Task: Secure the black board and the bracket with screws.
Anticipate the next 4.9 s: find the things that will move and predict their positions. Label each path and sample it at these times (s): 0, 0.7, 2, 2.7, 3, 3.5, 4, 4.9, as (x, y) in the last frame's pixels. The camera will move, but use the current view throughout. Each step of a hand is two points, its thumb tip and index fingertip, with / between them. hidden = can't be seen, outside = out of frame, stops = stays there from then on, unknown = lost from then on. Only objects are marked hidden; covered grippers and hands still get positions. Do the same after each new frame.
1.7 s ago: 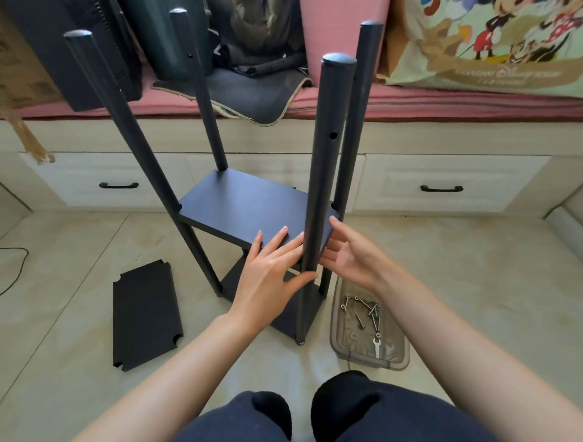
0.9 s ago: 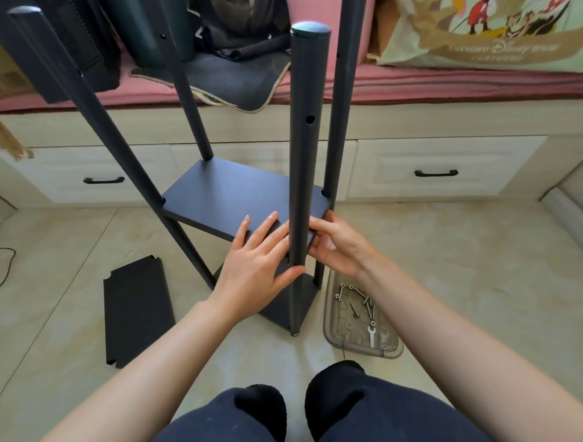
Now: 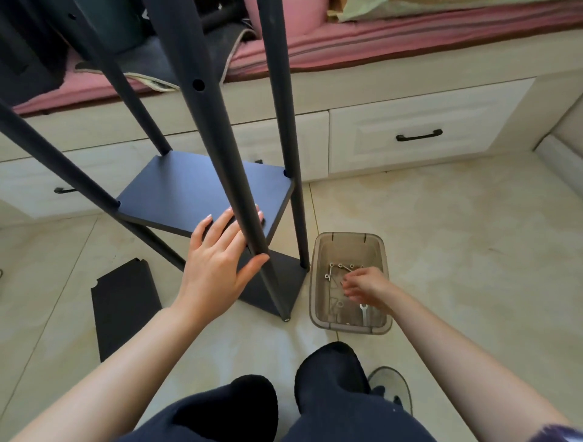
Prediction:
black four-post shelf rack: (210, 200) (226, 203) (208, 199) (135, 208) (49, 240) outside outside outside
left hand: (264, 250)/(256, 215) (260, 248)/(253, 212) (266, 255)/(260, 219) (188, 226)/(192, 203) (87, 230)/(105, 219) outside outside outside
right hand: (348, 282)/(345, 282) (332, 276)/(327, 276) (267, 239)/(259, 249) (207, 217)/(205, 232) (130, 217)/(138, 230) outside outside/(4, 320) (7, 362)/(25, 357)

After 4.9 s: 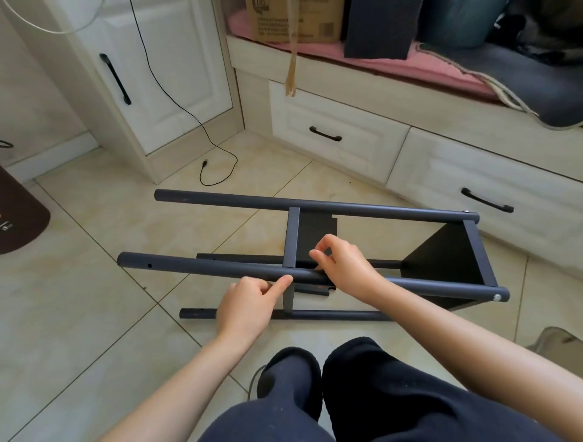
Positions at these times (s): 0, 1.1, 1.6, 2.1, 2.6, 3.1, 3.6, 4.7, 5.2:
black four-post shelf rack: (293, 255) (292, 259) (291, 269) (291, 274) stops
silver screw: hidden hidden hidden hidden (314, 294) (304, 300) hidden hidden hidden
left hand: (290, 274)/(274, 305) (300, 308)/(294, 267) (299, 321)/(296, 275) (300, 329)/(298, 283) (303, 335)/(301, 289) (302, 331)/(303, 287) (301, 328)/(300, 285) (300, 331)/(299, 288) (299, 332)/(298, 290)
right hand: (310, 249)/(314, 253) (323, 203)/(324, 210) (326, 207)/(330, 216) (319, 244)/(324, 246) (316, 295)/(311, 289) (305, 298)/(299, 293) (292, 302)/(291, 299) (291, 309)/(294, 311) (287, 308)/(293, 316)

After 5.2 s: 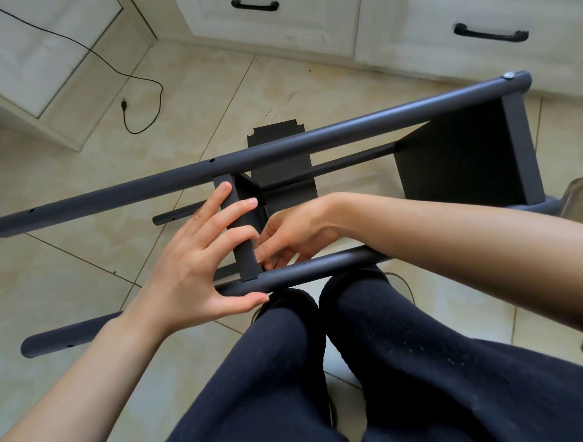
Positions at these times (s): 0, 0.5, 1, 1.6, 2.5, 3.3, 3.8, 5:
right hand: (252, 262)/(260, 269) (254, 264)/(257, 270) (254, 258)/(258, 263) (255, 256)/(261, 265) (251, 246)/(264, 255) (256, 254)/(261, 259) (251, 250)/(256, 257) (255, 255)/(257, 257)

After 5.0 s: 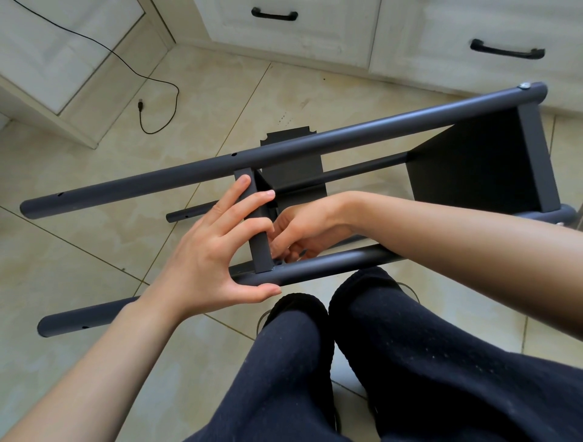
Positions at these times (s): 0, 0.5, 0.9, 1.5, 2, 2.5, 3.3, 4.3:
black four-post shelf rack: (256, 221) (257, 216) (259, 219) (257, 208) (257, 210) (258, 177) (490, 23) (558, 95)
left hand: (282, 285)/(273, 234) (278, 279)/(277, 216) (281, 287)/(278, 215) (220, 282)/(216, 254) (215, 277)/(221, 282) (188, 221)/(193, 217) outside (504, 118)/(546, 68)
right hand: (269, 258)/(271, 260) (276, 237)/(283, 248) (291, 143)/(295, 137) (288, 147)/(274, 122) (285, 140)/(275, 132) (307, 98)/(300, 89) outside outside

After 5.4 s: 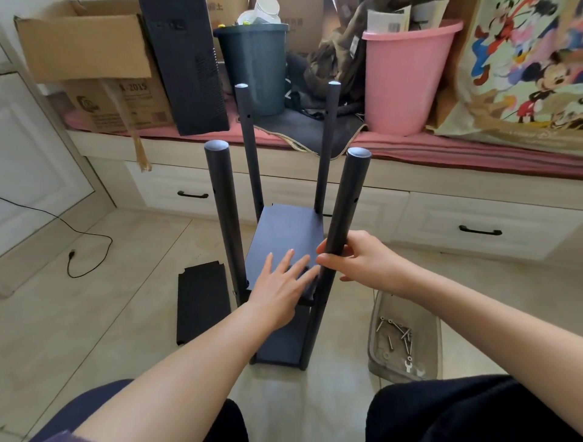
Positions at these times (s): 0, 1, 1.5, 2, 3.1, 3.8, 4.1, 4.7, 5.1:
left hand: (287, 298)/(316, 259) (283, 294)/(313, 253) (297, 292)/(314, 259) (231, 289)/(243, 289) (253, 180)/(250, 180) (269, 209)/(256, 185) (263, 213)/(257, 197) (263, 213)/(259, 198) (227, 277)/(222, 281)
right hand: (317, 255)/(318, 253) (319, 256)/(320, 256) (343, 284)/(319, 273) (333, 270)/(325, 278) (293, 224)/(308, 224) (292, 224)/(312, 226) (305, 214)/(331, 201) (310, 216)/(313, 200) (310, 216)/(313, 202)

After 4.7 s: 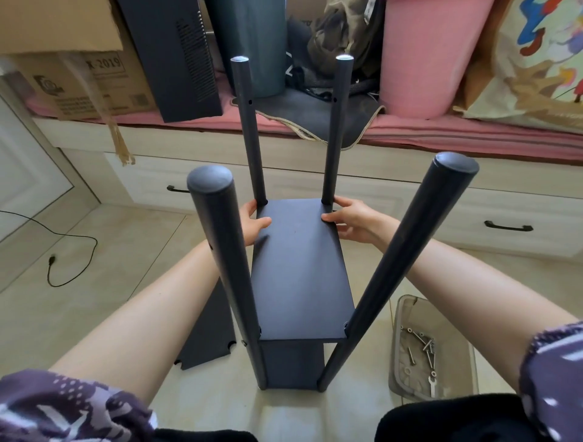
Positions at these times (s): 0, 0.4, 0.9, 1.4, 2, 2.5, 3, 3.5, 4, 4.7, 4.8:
black four-post shelf rack: (299, 264) (301, 263) (305, 269) (307, 257) (305, 256) (325, 259) (343, 252) (337, 252) (329, 253) (322, 252) (320, 253)
silver screw: (411, 355) (411, 355) (411, 355) (411, 355) (411, 355) (411, 355) (411, 355) (408, 333) (403, 297) (365, 325) (364, 326)
left hand: (266, 220)/(261, 200) (225, 308)/(219, 311) (329, 354)/(335, 315) (355, 339)/(340, 284) (346, 332)/(336, 280) (349, 326)/(336, 276) (353, 325)/(334, 279) (347, 325)/(333, 280) (361, 317)/(351, 268) (340, 306)/(326, 318) (338, 300)/(324, 307)
right hand: (323, 221)/(324, 200) (323, 221)/(325, 202) (334, 220)/(342, 211) (349, 219)/(351, 212) (375, 225)/(374, 224) (447, 347)/(443, 346) (420, 360)/(416, 360) (415, 360)/(418, 362) (413, 309)/(410, 310) (373, 340)/(372, 346) (375, 341)/(375, 347)

